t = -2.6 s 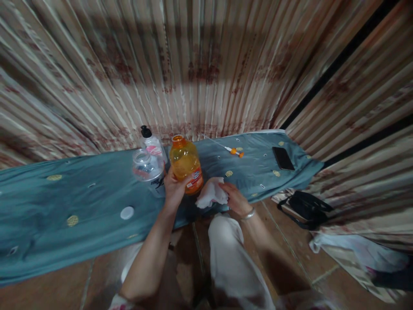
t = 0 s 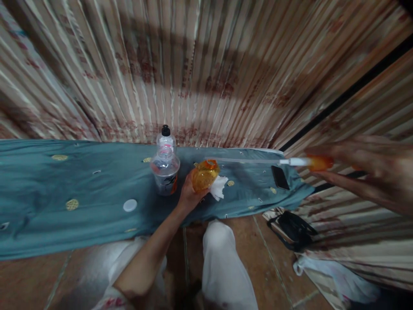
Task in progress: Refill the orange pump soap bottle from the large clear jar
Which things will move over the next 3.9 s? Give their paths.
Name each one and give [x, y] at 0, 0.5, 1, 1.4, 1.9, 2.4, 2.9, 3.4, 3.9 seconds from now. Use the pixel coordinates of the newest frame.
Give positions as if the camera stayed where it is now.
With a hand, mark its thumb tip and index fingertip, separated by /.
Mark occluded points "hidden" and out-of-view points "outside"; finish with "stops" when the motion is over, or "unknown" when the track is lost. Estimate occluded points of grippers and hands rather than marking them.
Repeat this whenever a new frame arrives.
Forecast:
orange pump head with dip tube: hidden hidden [219, 154] [213, 161] [216, 157] stops

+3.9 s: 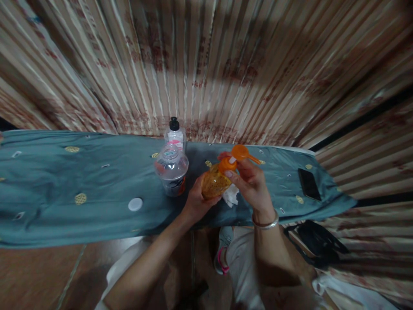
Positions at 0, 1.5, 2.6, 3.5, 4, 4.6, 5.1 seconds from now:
left hand: [221, 197]/[210, 175] [220, 197]/[209, 174] [221, 197]/[210, 174] [221, 198]/[210, 175] [221, 197]/[209, 175] [221, 197]/[210, 175] [226, 200]/[207, 166]

